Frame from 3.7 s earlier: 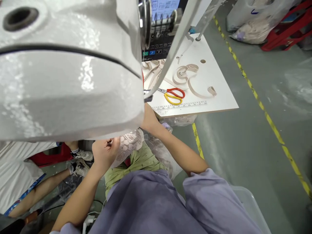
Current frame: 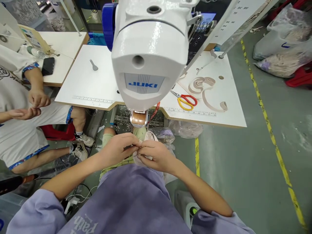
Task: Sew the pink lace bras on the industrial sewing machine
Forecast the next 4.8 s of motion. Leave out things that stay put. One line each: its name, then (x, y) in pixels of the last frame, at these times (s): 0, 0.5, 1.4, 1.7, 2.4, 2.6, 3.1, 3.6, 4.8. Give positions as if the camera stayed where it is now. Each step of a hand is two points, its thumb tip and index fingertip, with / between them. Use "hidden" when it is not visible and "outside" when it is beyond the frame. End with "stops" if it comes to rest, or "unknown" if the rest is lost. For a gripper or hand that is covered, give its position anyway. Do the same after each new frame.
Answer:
pink lace bra: (145, 148) (167, 161) (138, 152) (141, 144) (140, 143) (140, 143) (139, 131) (137, 133) (146, 130)
left hand: (138, 146)/(141, 147) (148, 155)/(148, 159) (136, 136)/(138, 138) (137, 136)/(139, 137) (139, 132)/(141, 134) (138, 133)/(137, 136) (131, 125)/(137, 121) (129, 126)/(137, 121) (134, 125)/(139, 119)
right hand: (140, 155)/(139, 158) (148, 167)/(150, 171) (140, 143)/(136, 142) (145, 131)/(142, 132) (143, 136)/(141, 139) (142, 135)/(140, 137) (143, 118)/(150, 124) (143, 123)/(141, 117) (149, 118)/(148, 121)

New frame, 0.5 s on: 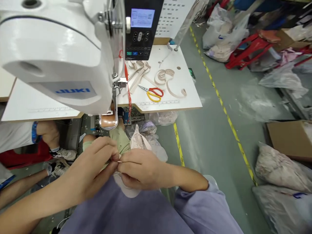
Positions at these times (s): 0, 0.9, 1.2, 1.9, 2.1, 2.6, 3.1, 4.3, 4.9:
pink lace bra: (135, 159) (110, 158) (112, 149) (111, 148) (112, 148) (109, 136) (109, 138) (117, 133) (118, 130)
left hand: (115, 160)/(115, 164) (105, 142)/(108, 144) (106, 143)/(109, 142) (109, 138)/(112, 138) (107, 138)/(109, 141) (100, 131)/(106, 126) (100, 132)/(107, 126) (104, 131)/(108, 124) (101, 129)/(105, 133)
right hand: (119, 171)/(122, 175) (110, 148)/(106, 148) (115, 135)/(112, 136) (113, 140)/(112, 144) (111, 140)/(111, 142) (111, 122)/(117, 126) (113, 127)/(110, 122) (118, 120)/(118, 123) (115, 116)/(120, 119)

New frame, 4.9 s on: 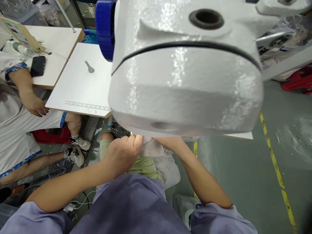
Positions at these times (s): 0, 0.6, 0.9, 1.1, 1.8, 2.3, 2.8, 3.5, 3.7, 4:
pink lace bra: (152, 148) (149, 147) (149, 146) (144, 146) (107, 167) (120, 161) (125, 164) (139, 162) (143, 162) (142, 163)
red and yellow scissors: (191, 117) (191, 117) (191, 117) (191, 117) (191, 117) (191, 117) (191, 117) (191, 117) (190, 106) (188, 117)
left hand: (133, 141)/(136, 146) (133, 141)/(135, 143) (135, 142)/(140, 136) (131, 141)/(130, 138) (105, 154)/(108, 160) (115, 152)/(118, 156) (121, 156)/(127, 156) (130, 150)/(127, 158) (134, 154)/(130, 161) (133, 150)/(134, 152)
right hand: (150, 129)/(155, 134) (151, 130)/(146, 127) (152, 130)/(151, 118) (150, 132)/(152, 121) (112, 166)/(111, 157) (118, 158)/(118, 156) (125, 156)/(124, 149) (146, 146)/(141, 144) (190, 112)/(186, 106) (189, 122)/(189, 114)

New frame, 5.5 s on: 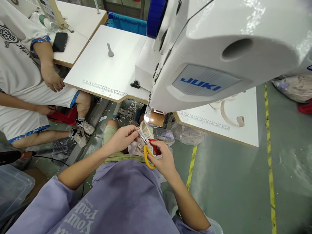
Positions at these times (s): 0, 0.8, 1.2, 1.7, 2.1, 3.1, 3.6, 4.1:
pink lace bra: (137, 145) (147, 143) (147, 143) (162, 139) (161, 129) (161, 127) stops
red and yellow scissors: (149, 148) (193, 106) (203, 107) stops
left hand: (140, 131)/(139, 137) (134, 127)/(137, 127) (142, 132)/(138, 135) (160, 128)/(155, 135) (152, 121)/(152, 118) (152, 119)/(151, 119) stops
right hand: (148, 154)/(150, 143) (196, 110)/(196, 107) (154, 147)/(152, 137) (168, 121)/(169, 124) (165, 109)/(165, 109) (165, 108)/(163, 110) (162, 109)/(160, 105) (165, 109)/(164, 112)

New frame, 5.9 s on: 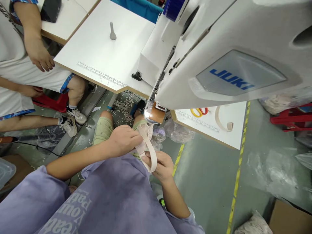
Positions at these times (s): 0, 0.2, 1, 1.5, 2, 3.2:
pink lace bra: (145, 144) (145, 146) (142, 153) (145, 147) (144, 143) (143, 133)
left hand: (140, 139)/(137, 141) (138, 151)/(140, 153) (146, 148)/(139, 148) (143, 134)/(133, 139) (142, 129)/(132, 136) (148, 120)/(153, 118)
right hand: (142, 158)/(142, 156) (149, 156)/(144, 153) (151, 140)/(149, 141) (222, 89)/(217, 91) (165, 139)/(160, 140) (168, 104)/(171, 105)

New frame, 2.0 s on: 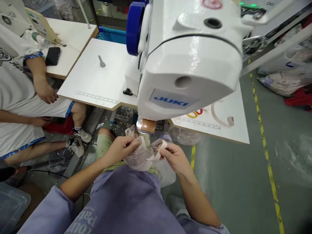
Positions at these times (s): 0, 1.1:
pink lace bra: (142, 155) (139, 146)
left hand: (139, 142)/(130, 150) (141, 132)/(147, 129)
right hand: (160, 149)/(157, 150) (156, 115)/(160, 114)

